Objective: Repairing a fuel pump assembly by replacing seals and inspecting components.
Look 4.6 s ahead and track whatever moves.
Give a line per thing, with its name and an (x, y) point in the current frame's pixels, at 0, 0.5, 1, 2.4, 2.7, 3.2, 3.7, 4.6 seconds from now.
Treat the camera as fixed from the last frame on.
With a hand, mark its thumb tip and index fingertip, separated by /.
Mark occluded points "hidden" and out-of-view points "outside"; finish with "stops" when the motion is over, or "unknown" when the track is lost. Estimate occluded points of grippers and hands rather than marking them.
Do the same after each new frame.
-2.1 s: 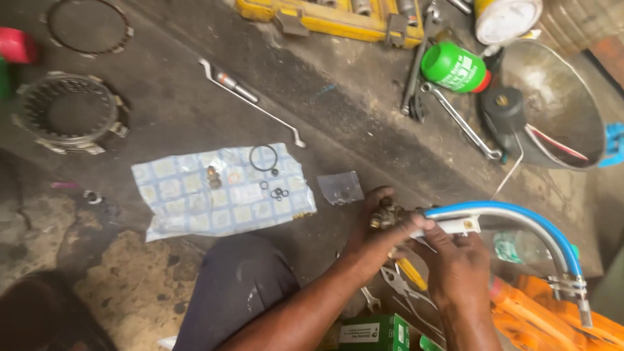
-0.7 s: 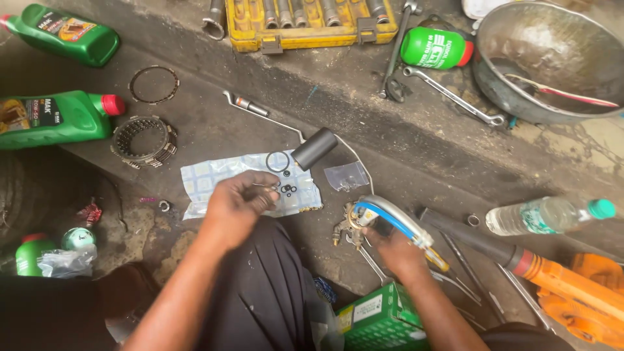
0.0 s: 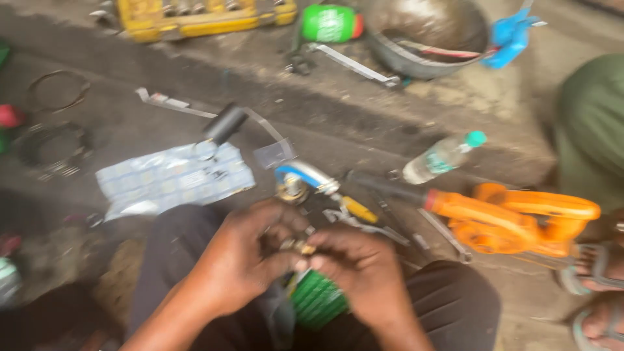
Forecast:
small brass valve fitting: (305, 249) (292, 264) (280, 277) (266, 309) (268, 307) hidden hidden (280, 300)
right hand: (313, 263)/(313, 241) (290, 278)/(292, 276) (286, 286)/(287, 276) (264, 320)/(287, 319) (265, 319)/(286, 317) (268, 332)/(286, 329) (264, 345)/(279, 338) (286, 306)/(283, 298)

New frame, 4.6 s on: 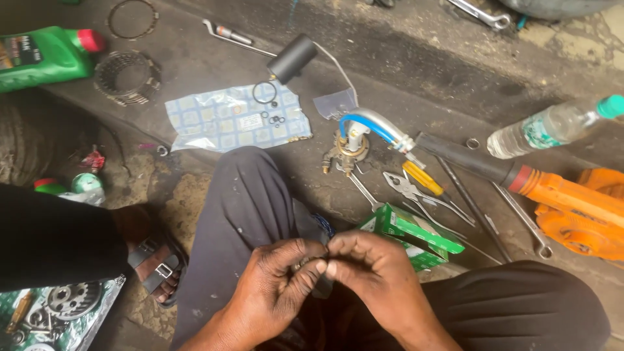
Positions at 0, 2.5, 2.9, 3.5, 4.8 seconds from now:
small brass valve fitting: (323, 259) hidden hidden (341, 260) (341, 282)
small black rubber O-ring: (274, 103) (264, 132) (289, 169) (351, 262) hidden
right hand: (329, 267)/(327, 258) (266, 127)/(262, 123) (300, 188)/(301, 181) (360, 269)/(359, 259) (345, 283)/(351, 278)

